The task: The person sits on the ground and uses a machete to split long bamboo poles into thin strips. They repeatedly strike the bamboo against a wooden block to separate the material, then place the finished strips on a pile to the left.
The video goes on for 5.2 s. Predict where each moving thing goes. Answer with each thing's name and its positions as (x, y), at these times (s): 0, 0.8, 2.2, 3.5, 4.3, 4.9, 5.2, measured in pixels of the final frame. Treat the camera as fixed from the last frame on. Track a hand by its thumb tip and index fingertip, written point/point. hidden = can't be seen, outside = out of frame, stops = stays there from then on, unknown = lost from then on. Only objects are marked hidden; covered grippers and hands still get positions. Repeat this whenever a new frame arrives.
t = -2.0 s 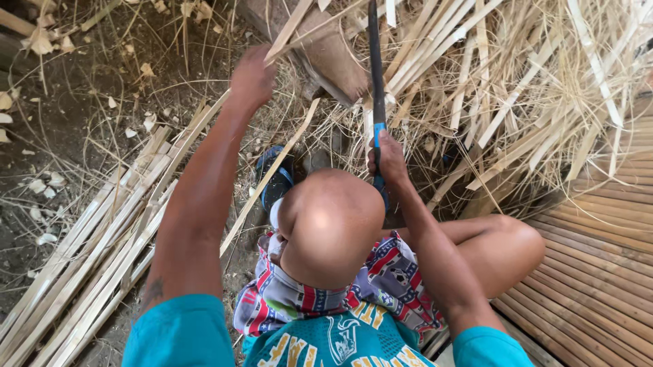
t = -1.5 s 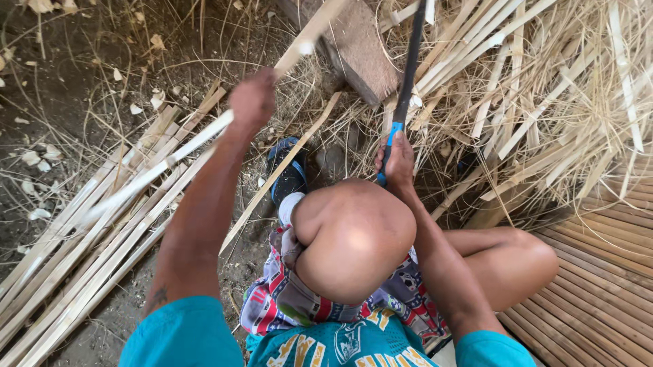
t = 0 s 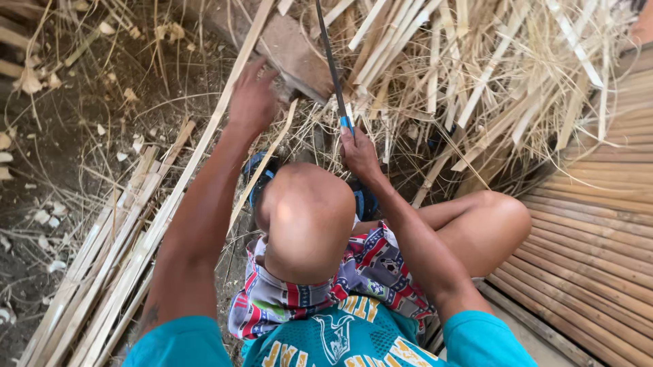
machete with blue handle: (335, 80) (344, 69) (323, 72) (317, 85) (282, 135) (281, 124) (344, 32)
long bamboo strip: (219, 110) (254, 106) (254, 114) (265, 123) (254, 145) (252, 156) (241, 155)
left hand: (265, 94)/(275, 74) (240, 59)/(239, 62) (273, 90)/(253, 64) (261, 138)/(263, 147) (248, 166)/(246, 173) (245, 175)/(241, 179) (230, 191)/(232, 191)
right hand: (344, 129)/(344, 143) (344, 122)/(345, 131) (339, 129)/(342, 136) (343, 128)/(352, 121) (324, 137)/(341, 126) (317, 154)/(337, 145) (353, 75)/(370, 87)

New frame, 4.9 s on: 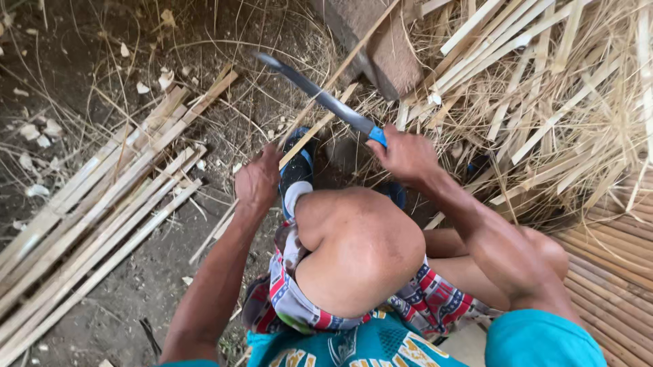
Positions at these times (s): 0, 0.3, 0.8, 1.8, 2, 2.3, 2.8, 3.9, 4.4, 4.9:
machete with blue handle: (335, 105) (437, 23) (477, 21) (440, 32) (337, 94) (321, 126) (337, 83) (333, 95) (314, 129) (326, 121)
long bamboo strip: (291, 131) (279, 126) (278, 141) (278, 141) (283, 129) (284, 125) (293, 110) (259, 139) (262, 142) (255, 154)
left hand: (279, 149)/(272, 152) (260, 163)/(259, 163) (267, 169)/(254, 156) (256, 166)/(247, 169) (274, 145)/(270, 149) (274, 137)/(279, 138) (303, 115)/(298, 110) (259, 139)/(249, 136) (266, 144)/(260, 151) (254, 157)/(246, 157)
right hand: (366, 148)/(387, 143) (432, 74)/(440, 90) (474, 58)/(488, 72) (436, 81)/(453, 87) (378, 130)/(392, 126) (369, 135)/(386, 128) (374, 125)/(388, 123) (388, 113)/(403, 107) (373, 139)/(384, 131) (381, 134)/(398, 131)

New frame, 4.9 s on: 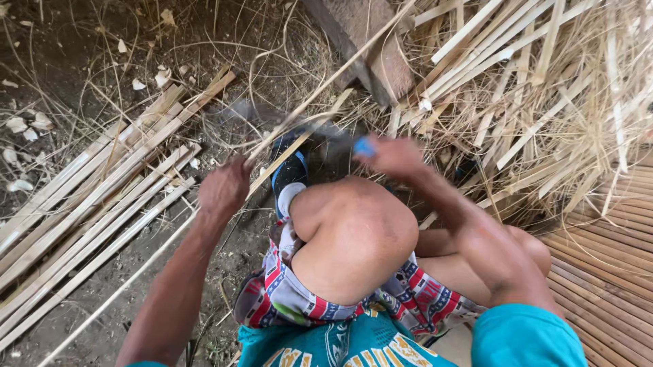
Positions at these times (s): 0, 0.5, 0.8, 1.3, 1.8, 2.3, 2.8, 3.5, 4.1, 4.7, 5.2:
machete with blue handle: (318, 131) (311, 138) (335, 124) (349, 103) (426, 56) (394, 62) (354, 71) (411, 60) (355, 82) (343, 120) (338, 103)
long bamboo strip: (249, 161) (267, 156) (256, 171) (263, 163) (263, 164) (245, 170) (264, 119) (242, 176) (255, 154) (242, 167) (262, 151)
left hand: (248, 163)/(240, 164) (283, 152)/(280, 154) (269, 166)/(262, 168) (275, 158)/(272, 154) (280, 159)/(275, 139) (259, 163)/(255, 152) (310, 106)/(310, 94) (253, 170)/(250, 167) (276, 142)/(264, 143) (255, 163)/(245, 167) (283, 140)/(275, 139)
right hand: (371, 142)/(387, 141) (362, 151)/(375, 147) (391, 142)/(402, 144) (371, 142)/(385, 144) (431, 93)/(441, 109) (401, 103)/(418, 108) (371, 116)/(387, 116) (432, 92)/(435, 99) (367, 135)/(383, 135) (410, 120)/(421, 122) (370, 144)/(386, 143)

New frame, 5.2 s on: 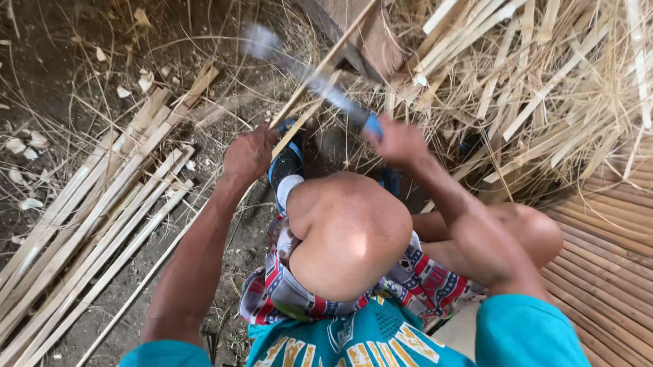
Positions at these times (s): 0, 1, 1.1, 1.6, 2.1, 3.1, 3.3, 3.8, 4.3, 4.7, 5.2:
machete with blue handle: (329, 92) (333, 88) (422, 43) (392, 56) (351, 73) (456, 38) (368, 66) (435, 43) (341, 80) (403, 44) (466, 28)
long bamboo strip: (255, 148) (259, 126) (242, 155) (270, 134) (246, 145) (244, 160) (252, 149) (247, 168) (264, 137) (258, 148) (245, 156)
left hand: (275, 135)/(268, 134) (275, 119)/(271, 117) (261, 144)/(257, 140) (309, 104)/(312, 101) (265, 133)/(257, 133) (262, 149)/(254, 148) (262, 141)/(263, 138) (254, 161)/(252, 157) (310, 98)/(300, 96) (285, 134)/(279, 110) (262, 143)/(256, 149)
right hand: (364, 133)/(382, 129) (391, 108)/(403, 112) (425, 82)/(435, 97) (408, 105)/(416, 108) (394, 127)/(404, 122) (444, 86)/(451, 101) (398, 121)/(412, 118) (436, 89)/(446, 98) (382, 121)/(399, 116) (414, 89)/(428, 90) (456, 80)/(462, 81)

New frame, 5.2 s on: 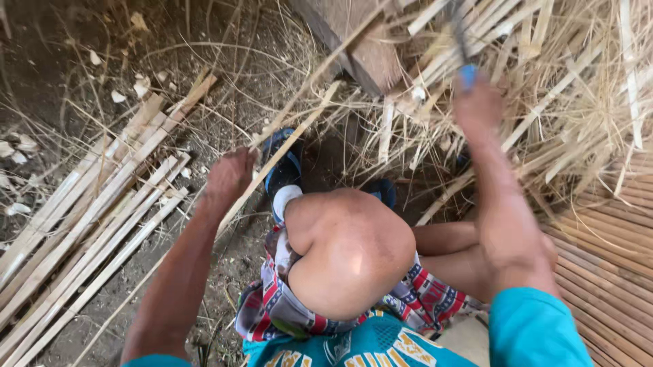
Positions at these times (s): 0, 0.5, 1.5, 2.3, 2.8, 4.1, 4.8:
machete with blue handle: (459, 36) (471, 34) (340, 77) (386, 65) (377, 61) (393, 57) (384, 54)
long bamboo strip: (240, 163) (251, 176) (255, 156) (256, 127) (243, 165) (222, 178) (232, 157)
left hand: (257, 150)/(251, 155) (267, 162)/(261, 164) (276, 141)/(272, 143) (306, 98)/(294, 91) (259, 146)/(258, 140) (243, 170)/(235, 161) (254, 149)/(243, 154)
right hand: (450, 87)/(456, 87) (463, 80)/(462, 89) (379, 128)/(392, 125) (402, 109)/(416, 111) (398, 106)/(415, 112) (418, 109)/(422, 116) (392, 109)/(404, 113)

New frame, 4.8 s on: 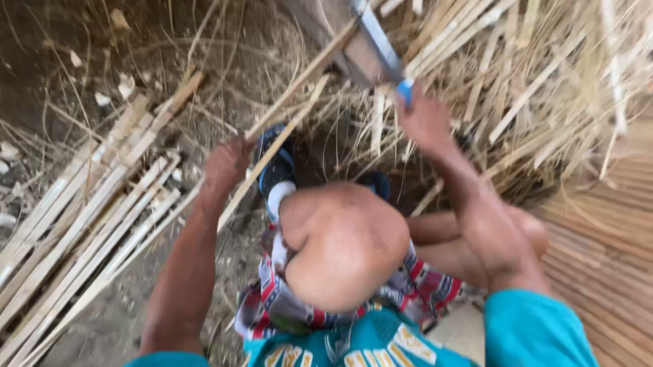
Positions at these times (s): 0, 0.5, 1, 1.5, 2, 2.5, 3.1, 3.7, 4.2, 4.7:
machete with blue handle: (384, 49) (322, 113) (412, 55) (472, 29) (484, 34) (378, 61) (375, 60) (463, 26) (407, 45) (379, 53)
long bamboo strip: (233, 155) (246, 149) (259, 139) (244, 159) (235, 168) (255, 151) (251, 151) (254, 163) (262, 143) (252, 153)
left hand: (254, 146)/(244, 152) (256, 144)/(254, 137) (333, 97)/(327, 66) (260, 150)/(260, 143) (243, 163)/(237, 167) (275, 134)/(269, 135) (264, 140)/(260, 145) (275, 146)/(271, 143) (326, 92)/(319, 92) (278, 134)/(269, 119)
right hand: (393, 105)/(405, 108) (375, 141)/(388, 138) (414, 98)/(424, 107) (459, 62)/(469, 71) (462, 69)/(473, 77) (386, 120)/(402, 120) (399, 122)/(407, 117) (452, 62)/(452, 77) (412, 94)/(423, 99) (401, 104)/(416, 103)

